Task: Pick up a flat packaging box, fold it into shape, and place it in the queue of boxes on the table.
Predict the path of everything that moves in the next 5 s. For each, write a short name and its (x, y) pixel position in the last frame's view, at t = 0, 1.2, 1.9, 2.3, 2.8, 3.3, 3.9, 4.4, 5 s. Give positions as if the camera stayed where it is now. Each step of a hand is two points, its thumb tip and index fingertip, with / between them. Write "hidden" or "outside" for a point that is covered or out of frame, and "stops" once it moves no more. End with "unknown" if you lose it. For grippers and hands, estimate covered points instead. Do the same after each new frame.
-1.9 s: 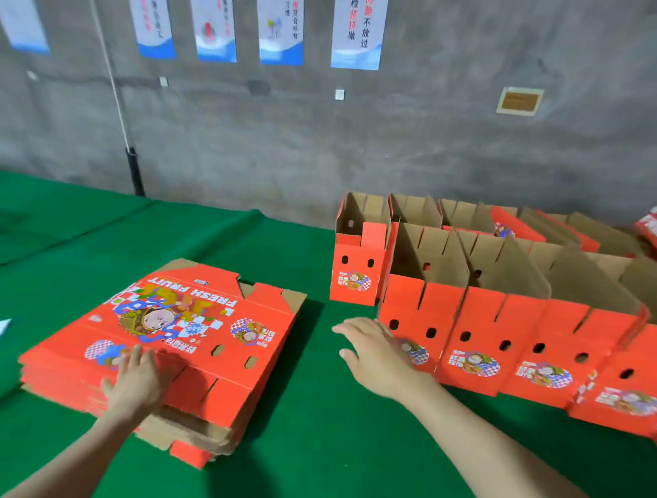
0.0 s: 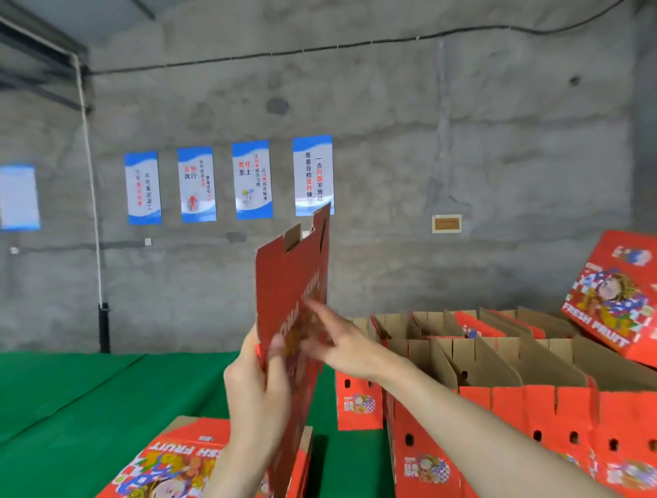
red Fresh Fruit cardboard box: (295, 329) (501, 426) outside outside outside outside outside outside outside
left hand: (272, 333)/(277, 323) (353, 321)/(381, 325) (404, 445)/(405, 456) (383, 485)/(389, 462) (410, 479)/(368, 448) (417, 484)/(371, 437) (441, 476)/(435, 437) (443, 478)/(420, 427) (453, 486)/(431, 424)
right hand: (296, 341)/(308, 293) (521, 275)/(523, 285) outside outside outside (547, 496)/(523, 455) outside/(525, 497) (574, 467)/(599, 393) (584, 497)/outside

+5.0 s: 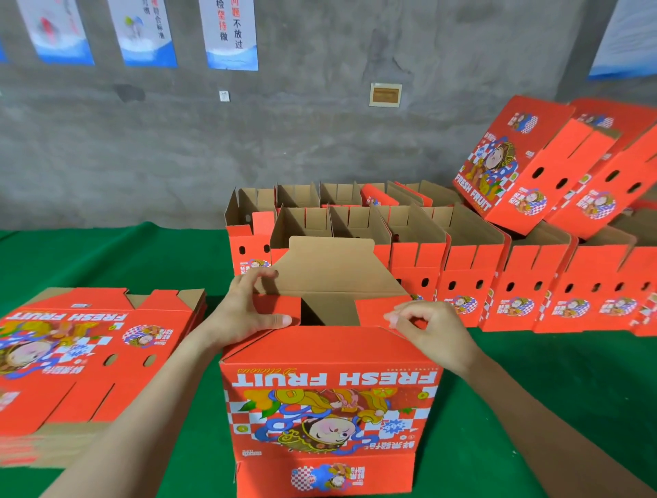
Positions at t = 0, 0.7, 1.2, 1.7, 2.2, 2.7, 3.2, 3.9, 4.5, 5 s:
red Fresh Fruit cardboard box: (328, 385) (329, 391) (328, 390) (325, 381) (321, 295) (309, 282) (360, 199) (396, 164) (464, 145) (465, 167)
left hand: (289, 321)/(279, 273) (295, 328)/(281, 285) (300, 337)/(275, 293) (242, 302)/(257, 310) (181, 260)/(244, 289) (144, 232)/(228, 242) (275, 245)/(320, 257) (368, 214)/(371, 215) (424, 221)/(430, 209) (405, 228)/(401, 215)
right hand: (392, 319)/(389, 327) (374, 321)/(375, 286) (366, 331)/(376, 288) (411, 304)/(395, 333) (425, 263)/(399, 286) (422, 291)/(412, 231) (389, 280)/(417, 227) (392, 214)/(426, 175) (444, 176)/(466, 155) (441, 192)/(465, 165)

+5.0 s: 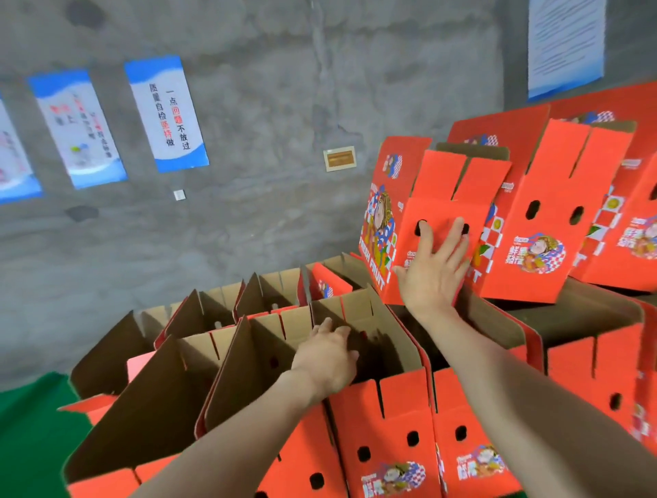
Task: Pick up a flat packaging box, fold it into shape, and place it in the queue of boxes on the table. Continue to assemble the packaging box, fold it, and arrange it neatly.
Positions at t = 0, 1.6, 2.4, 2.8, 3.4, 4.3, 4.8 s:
red Fresh Fruit cardboard box: (426, 221) (408, 212) stops
left hand: (352, 344)/(345, 319) outside outside unknown
right hand: (398, 268)/(419, 222) outside outside outside unknown

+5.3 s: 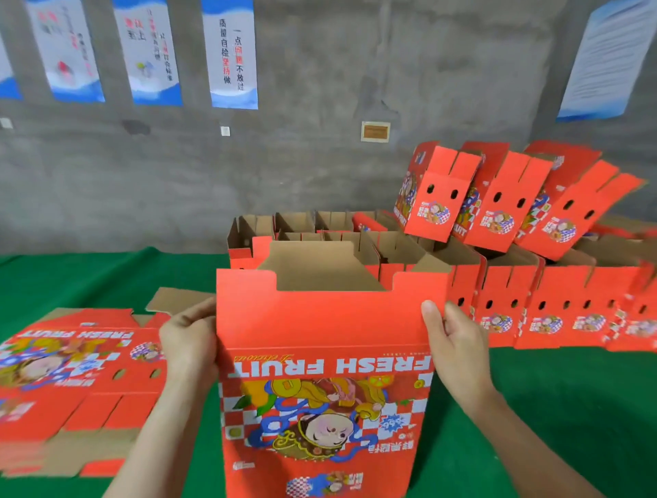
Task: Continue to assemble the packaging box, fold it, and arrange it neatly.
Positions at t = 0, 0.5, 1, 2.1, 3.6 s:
red Fresh Fruit cardboard box: (326, 385) (322, 401) (319, 399) (317, 402) (321, 408)
left hand: (214, 326)/(222, 297) (227, 332)/(210, 320) (246, 357)/(219, 314) (267, 335)/(271, 293) (290, 361)/(275, 331)
right hand: (426, 303)/(447, 337) (399, 334)/(420, 369) (396, 342)/(395, 294) (364, 336)/(372, 288) (357, 345)/(349, 318)

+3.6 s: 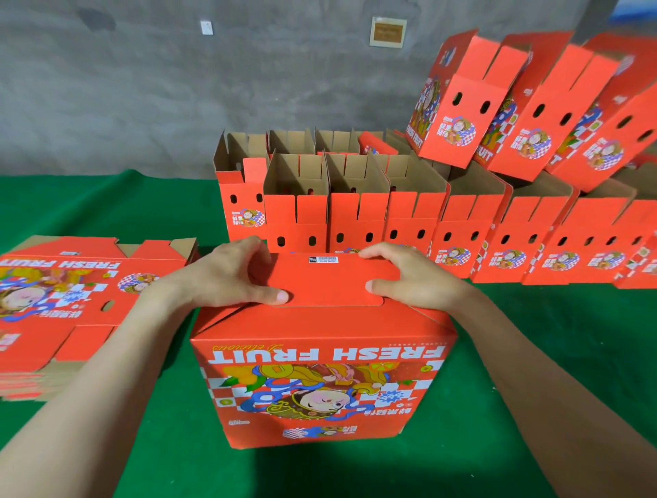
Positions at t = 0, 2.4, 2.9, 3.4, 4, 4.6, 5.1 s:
red Fresh Fruit cardboard box: (323, 349) (311, 269) (338, 150) (311, 119) (386, 79) (411, 104) (407, 104)
left hand: (288, 300)/(270, 266) (126, 233)/(194, 251) (260, 231)/(304, 231) (285, 190)/(294, 185) (354, 145)/(357, 138) (352, 179)/(347, 161) (341, 180)/(341, 171)
right hand: (365, 283)/(356, 252) (415, 299)/(416, 227) (349, 255)/(372, 201) (322, 201)/(345, 138) (373, 119)/(395, 91) (392, 138)/(378, 100) (383, 140)/(385, 107)

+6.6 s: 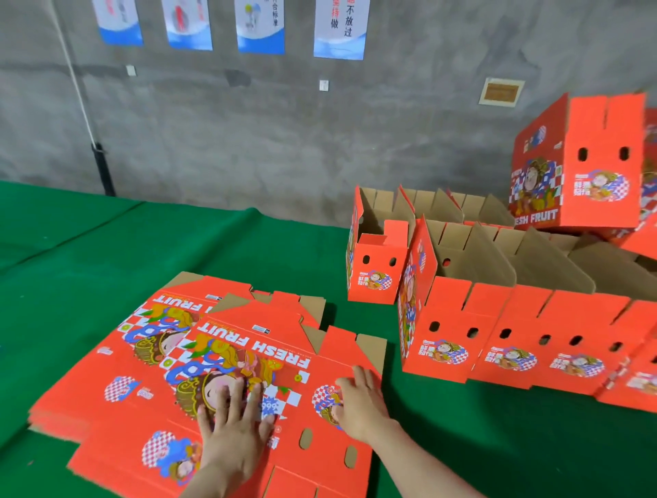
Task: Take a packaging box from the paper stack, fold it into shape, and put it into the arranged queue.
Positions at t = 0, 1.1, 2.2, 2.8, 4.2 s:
red Fresh Fruit cardboard box: (246, 400) (360, 263) (546, 368) (631, 440) outside
left hand: (268, 411)/(253, 378) (532, 280)/(405, 181) (413, 263)/(428, 232) (438, 257)/(477, 303) (515, 421)/(477, 396)
right hand: (334, 401)/(336, 374) (440, 277)/(407, 276) outside outside outside

